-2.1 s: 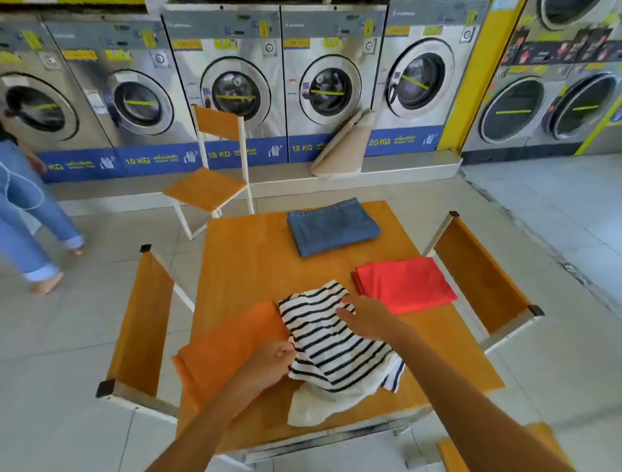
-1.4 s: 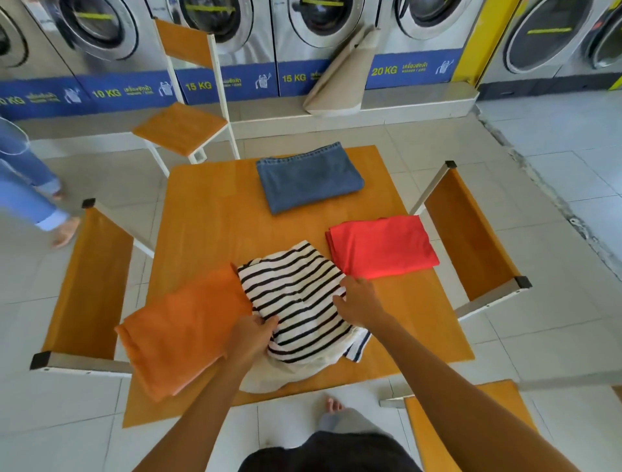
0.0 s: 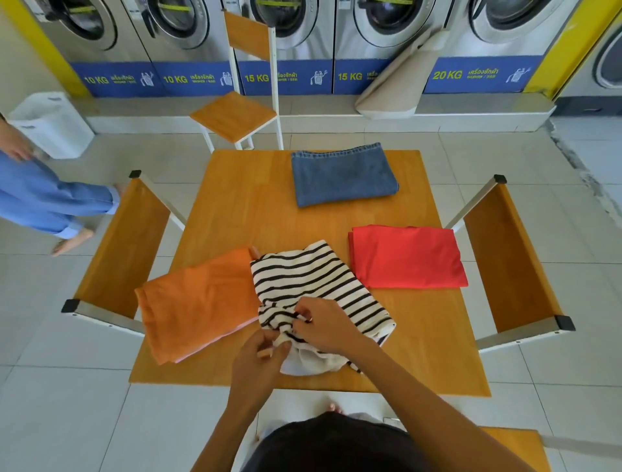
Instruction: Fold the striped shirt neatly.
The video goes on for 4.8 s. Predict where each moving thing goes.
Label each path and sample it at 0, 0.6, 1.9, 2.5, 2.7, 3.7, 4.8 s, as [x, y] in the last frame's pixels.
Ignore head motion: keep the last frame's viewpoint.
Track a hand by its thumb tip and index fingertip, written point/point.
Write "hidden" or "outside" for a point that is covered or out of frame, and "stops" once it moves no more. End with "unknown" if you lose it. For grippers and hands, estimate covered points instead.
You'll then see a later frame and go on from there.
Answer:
black and white striped shirt: [316, 300] [317, 300] [318, 330] [316, 321] [316, 325] [322, 307] [332, 345]
left hand: [289, 339]/[280, 337] [278, 344]/[273, 335] [306, 307]/[287, 306] [297, 301]/[291, 279] [298, 297]/[290, 280] [289, 334]/[296, 316] [308, 366]/[325, 350]
right hand: [296, 319]/[300, 320] [286, 335]/[288, 339] [351, 331]/[365, 311] [352, 308]/[343, 290] [343, 293]/[344, 287] [379, 314]/[370, 309] [395, 358]/[385, 351]

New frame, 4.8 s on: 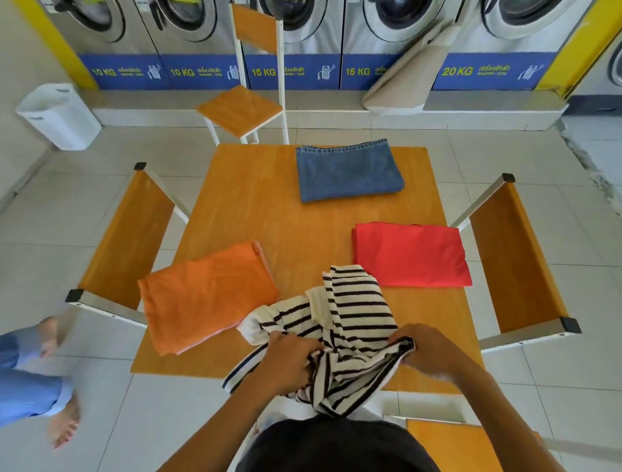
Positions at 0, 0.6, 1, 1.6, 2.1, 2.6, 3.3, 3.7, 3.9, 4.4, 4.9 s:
black and white striped shirt: [332, 341] [323, 352] [326, 343] [335, 335] [325, 338] [326, 325] [319, 316] [316, 314] [320, 313] [320, 314] [317, 318]
left hand: [308, 361]/[325, 345] [262, 367]/[237, 364] [277, 349]/[268, 346] [329, 357]/[332, 341] [296, 389]/[287, 374] [311, 358]/[320, 342] [278, 298]/[273, 304] [269, 294]/[262, 294] [284, 299]/[288, 287] [299, 313]/[297, 305] [281, 314]/[281, 306]
right hand: [396, 355]/[386, 348] [394, 362]/[382, 347] [394, 364]/[381, 349] [378, 369]/[373, 350] [368, 338]/[363, 322] [365, 324]/[359, 310] [354, 267]/[355, 277] [352, 267]/[361, 276] [350, 267]/[360, 274] [346, 280]/[364, 274] [352, 276]/[372, 281]

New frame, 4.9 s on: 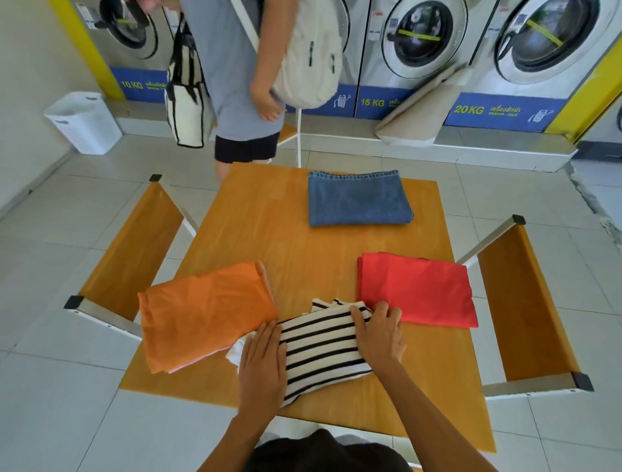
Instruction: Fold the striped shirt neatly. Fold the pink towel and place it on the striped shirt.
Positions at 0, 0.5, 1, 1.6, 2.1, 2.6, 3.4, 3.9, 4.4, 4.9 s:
black and white striped shirt: [316, 348] [312, 356] [322, 355] [327, 351] [291, 260] [261, 194] [274, 191] stops
left hand: [280, 341]/[280, 331] [271, 350]/[241, 348] [280, 332]/[256, 343] [285, 314]/[286, 307] [250, 220]/[255, 226] [225, 166]/[223, 177] [242, 168]/[241, 180] [264, 189]/[264, 180] [216, 220]/[221, 216] [163, 288]/[139, 293]
right hand: [355, 307]/[375, 314] [360, 314]/[380, 325] [367, 317]/[383, 328] [381, 324]/[382, 342] [346, 241]/[345, 258] [300, 172]/[308, 187] [308, 173]/[322, 182] [279, 188]/[290, 177] [277, 228]/[287, 226] [256, 280]/[266, 286]

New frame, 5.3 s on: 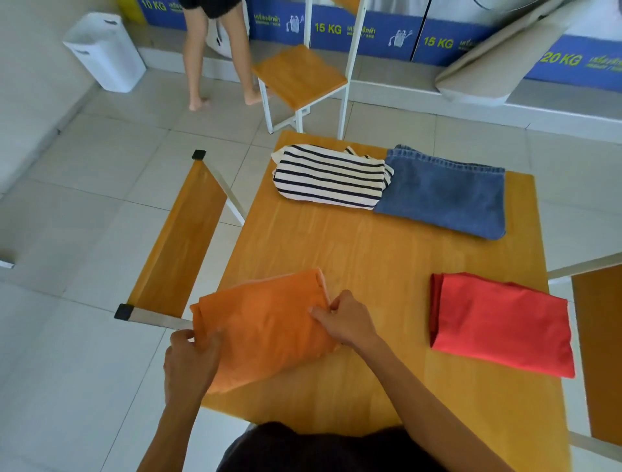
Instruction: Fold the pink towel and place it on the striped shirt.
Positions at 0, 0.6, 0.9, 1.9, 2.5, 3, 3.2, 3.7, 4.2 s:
pink towel: [322, 282] [322, 282] [322, 282] [322, 282] [322, 282] [322, 282] [322, 282] [322, 282] [265, 330]
orange towel: [264, 327] [266, 327] [267, 325] [263, 325] [265, 298] [305, 296] [340, 325] [359, 362] [357, 360]
left hand: [218, 321]/[194, 331] [213, 340]/[193, 337] [226, 343]/[206, 348] [229, 331]/[218, 346] [231, 330]/[238, 336] [253, 306]/[252, 301] [283, 333]/[281, 331] [305, 380]/[296, 377] [237, 320]/[224, 348]
right hand: [309, 307]/[332, 309] [321, 324]/[328, 333] [323, 334]/[333, 341] [293, 314]/[295, 314] [269, 287]/[261, 287] [342, 280]/[328, 280] [383, 311]/[376, 314] [407, 339]/[414, 332] [293, 303]/[313, 296]

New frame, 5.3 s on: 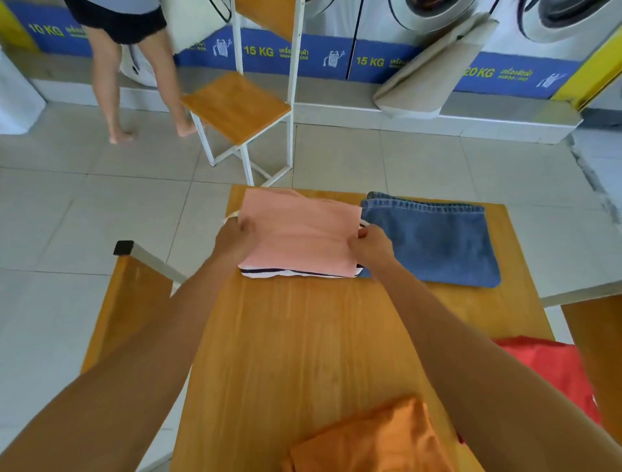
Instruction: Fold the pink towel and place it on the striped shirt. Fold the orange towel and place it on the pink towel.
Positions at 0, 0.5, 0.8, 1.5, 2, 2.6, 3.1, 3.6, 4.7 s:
pink towel: [299, 232] [297, 228] [296, 230] [305, 234] [309, 298] stops
orange towel: [374, 443] [374, 443] [374, 443] [374, 443] [360, 468] outside [354, 426] [325, 287] [306, 248]
left hand: [250, 220]/[245, 222] [249, 220]/[244, 216] [280, 213]/[277, 194] [267, 236]/[250, 213] outside outside [314, 423]/[292, 404] [275, 263]/[256, 248] [256, 232]/[241, 234]
right hand: [359, 239]/[356, 239] [364, 226]/[363, 223] [299, 220]/[300, 198] [393, 325]/[404, 311] [427, 432]/[445, 436] outside/[426, 465] [431, 411]/[420, 407] [391, 272]/[385, 261] [358, 250]/[364, 246]

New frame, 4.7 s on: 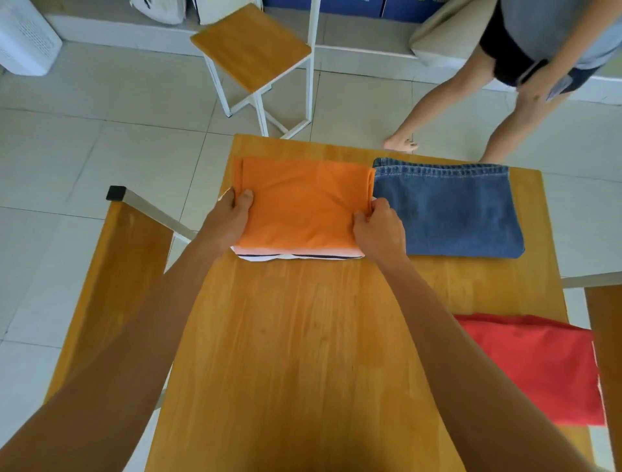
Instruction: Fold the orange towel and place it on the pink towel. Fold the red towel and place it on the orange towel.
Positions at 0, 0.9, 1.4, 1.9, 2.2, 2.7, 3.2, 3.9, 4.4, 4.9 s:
black and white striped shirt: [296, 257] [296, 257] [296, 257] [296, 257] [296, 257] [296, 257] [296, 257] [299, 246] [302, 209] [300, 207]
pink towel: [296, 252] [296, 252] [296, 252] [296, 252] [296, 252] [296, 252] [296, 252] [299, 240] [302, 202] [301, 201]
orange towel: [302, 205] [314, 243] [314, 243] [314, 243] [314, 243] [314, 243] [314, 243] [299, 233] [302, 194] [301, 193]
red towel: [539, 365] [539, 365] [505, 363] [446, 416] [381, 395] [294, 197] [302, 206] [301, 188] [306, 150] [306, 149]
left hand: [250, 185]/[238, 186] [314, 270]/[309, 247] [449, 379]/[449, 392] [422, 397]/[400, 382] [340, 380]/[329, 361] [208, 159]/[221, 172] [233, 177]/[238, 199] [244, 178]/[248, 196] [253, 140]/[254, 162] [266, 216]/[273, 221]
right hand: [360, 211]/[368, 207] [442, 297]/[453, 280] [545, 386]/[593, 393] [496, 422]/[515, 432] [438, 387]/[431, 378] [369, 167]/[359, 174] [370, 191]/[367, 202] [357, 203]/[355, 222] [362, 168]/[359, 197] [395, 216]/[424, 201]

